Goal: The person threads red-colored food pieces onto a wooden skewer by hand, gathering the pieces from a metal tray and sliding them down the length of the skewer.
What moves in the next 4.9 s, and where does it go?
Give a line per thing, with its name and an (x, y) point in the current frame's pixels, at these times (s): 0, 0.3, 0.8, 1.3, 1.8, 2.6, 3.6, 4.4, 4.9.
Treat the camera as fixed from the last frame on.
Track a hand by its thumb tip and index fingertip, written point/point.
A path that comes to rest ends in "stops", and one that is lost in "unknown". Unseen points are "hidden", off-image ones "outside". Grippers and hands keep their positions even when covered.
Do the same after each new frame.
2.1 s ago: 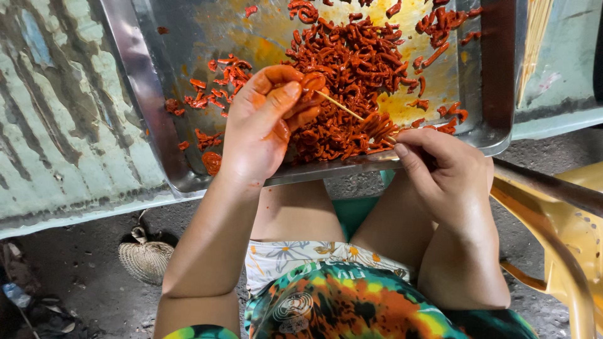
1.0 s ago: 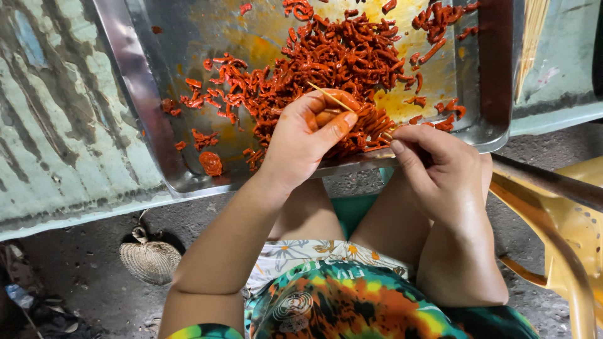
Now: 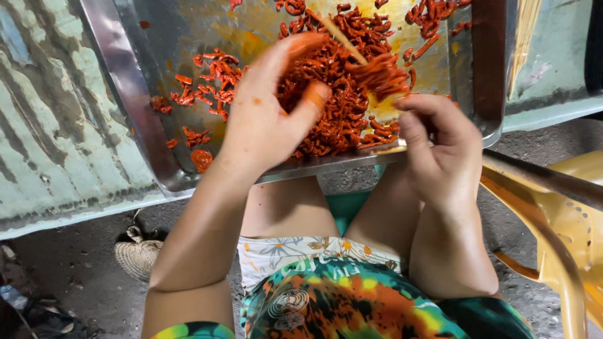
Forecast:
wooden skewer with red food: (377, 73) (399, 70) (445, 62) (436, 65) (416, 72) (366, 99) (349, 119) (349, 116) (391, 90)
left hand: (316, 95)/(309, 49) (340, 97)/(304, 27) (378, 44)/(368, 7) (281, 135)/(325, 98) (282, 98)/(278, 92) (286, 90)/(282, 78) (283, 102)/(281, 91) (313, 114)/(317, 96) (329, 101)/(322, 97)
right hand: (403, 116)/(403, 105) (422, 109)/(425, 106) (454, 106)/(461, 100) (441, 106)/(449, 106) (430, 110)/(432, 109) (398, 125)/(401, 116) (387, 141)/(386, 132) (389, 137)/(392, 130) (429, 123)/(432, 122)

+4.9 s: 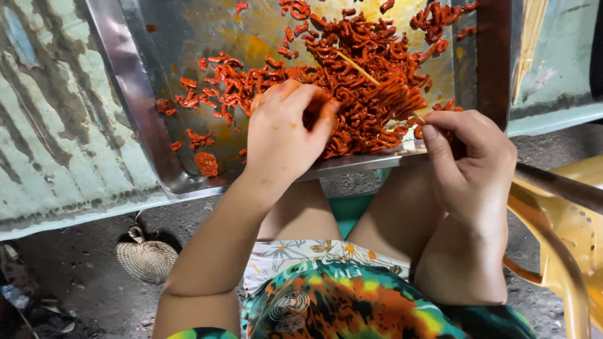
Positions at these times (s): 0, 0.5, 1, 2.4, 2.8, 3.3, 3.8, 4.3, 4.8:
wooden skewer with red food: (391, 95) (380, 104) (364, 112) (358, 122) stops
curled red food piece: hidden (288, 92) (291, 83) (295, 94) (295, 91) (294, 87) (295, 89) (294, 89) (301, 87)
left hand: (329, 105)/(323, 101) (294, 99)/(291, 88) (287, 89)/(286, 75) (268, 93)/(279, 87) (274, 95)/(275, 74) (278, 90)/(272, 69) (272, 81)/(260, 57) (277, 76)/(257, 58) (287, 93)/(274, 67)
right hand: (428, 128)/(431, 126) (415, 132)/(419, 123) (402, 139)/(406, 130) (398, 144)/(402, 136) stops

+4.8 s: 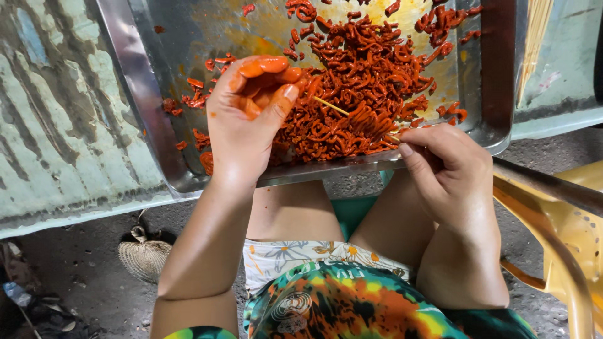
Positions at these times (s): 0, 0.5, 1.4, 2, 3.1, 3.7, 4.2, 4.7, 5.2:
wooden skewer with red food: (365, 121) (364, 121) (363, 122) (365, 112) (398, 93) (393, 93) (396, 94) (383, 98) (379, 101)
curled red food piece: (305, 87) (303, 87) (310, 89) (352, 100) hidden hidden hidden hidden hidden
left hand: (292, 93)/(279, 67) (297, 95)/(286, 70) (298, 100)/(296, 83) (338, 111)/(337, 90) (279, 129)/(292, 113) (315, 104)/(318, 86) (314, 77)/(311, 59) (293, 83)/(287, 72) (292, 80)/(294, 61)
right hand: (404, 145)/(407, 137) (402, 145)/(406, 137) (401, 144)/(405, 136) (403, 141)/(407, 133) (435, 128)/(437, 126) (429, 130)/(433, 128) (431, 130)/(436, 129) (420, 132)/(425, 129) (417, 135)/(422, 129)

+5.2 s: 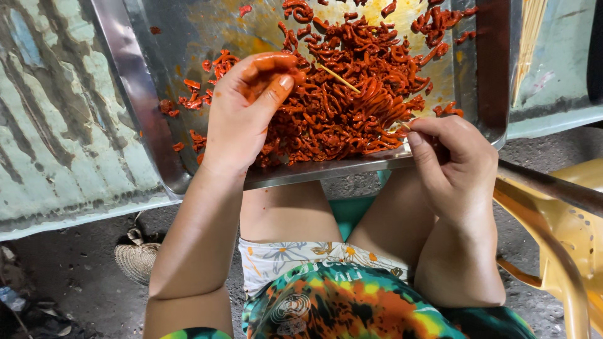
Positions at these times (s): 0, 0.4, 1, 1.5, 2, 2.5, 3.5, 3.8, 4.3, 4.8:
wooden skewer with red food: (375, 101) (377, 100) (378, 100) (371, 110) (369, 111) (367, 113) (365, 108) (357, 107) (335, 113) (435, 75)
red food strip: hidden hidden (315, 74) (312, 69) (315, 70) (321, 77) (354, 94) hidden hidden hidden
left hand: (287, 80)/(290, 61) (311, 107)/(318, 89) (315, 90)/(309, 79) (295, 83)/(298, 66) (297, 86)/(297, 69) (302, 88)/(310, 76) (354, 114)/(348, 82) (359, 121)/(346, 86) (350, 128)/(336, 89) (342, 37)/(324, 3)
right hand: (413, 134)/(417, 128) (417, 133)/(419, 124) (417, 133)/(421, 124) (409, 138)/(412, 128) (405, 139)/(410, 129) (402, 141)/(406, 133) (401, 139)/(404, 130) (395, 140)/(398, 131) (376, 146)/(375, 136) (446, 119)/(443, 118)

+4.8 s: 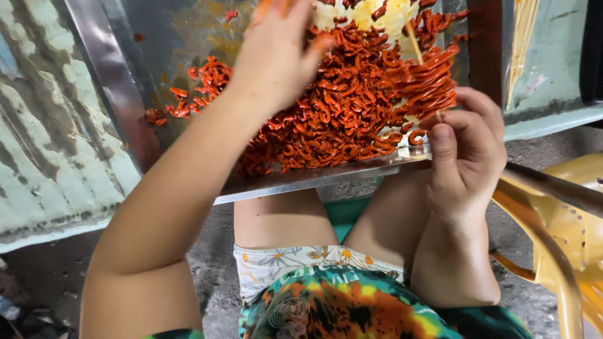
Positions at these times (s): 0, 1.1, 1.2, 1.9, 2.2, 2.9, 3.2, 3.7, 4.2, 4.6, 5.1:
wooden skewer with red food: (426, 79) (428, 81) (429, 73) (431, 71) (426, 72) (417, 77) (386, 94) (375, 107) (370, 111) (371, 109) (364, 110)
red food piece: hidden hidden hidden hidden hidden (343, 82) (326, 71) (313, 71) (314, 75) (321, 76) hidden
left hand: (334, 40)/(315, 6) (315, 139)/(323, 92) (300, 115)/(299, 85) (307, 12)/(311, 7) (323, 38)/(314, 31) (337, 73)/(333, 57) (318, 68)/(319, 52) (294, 68)/(300, 51) (301, 74)/(295, 52) (303, 80)/(303, 64) (339, 101)/(340, 82)
right hand: (437, 123)/(435, 122) (438, 123)/(436, 122) (440, 125)/(441, 121) (445, 125)/(449, 116) (444, 124)/(446, 116) (439, 125)/(442, 118) (422, 133)/(423, 122) (411, 139)/(411, 128) (406, 141)/(406, 128) (405, 139)/(406, 128) (400, 142)/(401, 130)

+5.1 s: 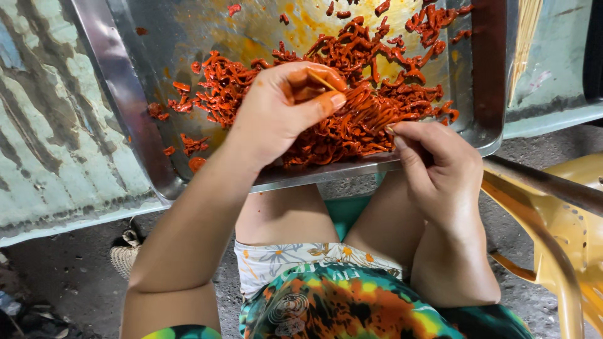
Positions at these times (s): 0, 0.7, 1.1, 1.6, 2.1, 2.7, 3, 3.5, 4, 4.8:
wooden skewer with red food: (363, 107) (380, 92) (374, 96) (372, 100) (386, 91) (468, 56) (450, 62) (375, 94) (375, 97) (370, 96)
red food piece: hidden hidden hidden hidden hidden hidden (392, 47) (329, 59) (327, 61) hidden
left hand: (338, 98)/(338, 79) (306, 97)/(306, 84) (278, 85)/(286, 74) (292, 87)/(298, 60) (289, 99)/(295, 94) (419, 65)/(425, 61) (384, 59)/(385, 48) (313, 61)/(317, 43) (311, 63)/(313, 45) (338, 95)/(343, 77)
right hand: (399, 139)/(400, 128) (420, 130)/(424, 121) (414, 133)/(416, 122) (409, 134)/(410, 122) (422, 129)/(425, 122) (483, 111)/(490, 98) (467, 115)/(470, 105) (414, 129)/(415, 119) stops

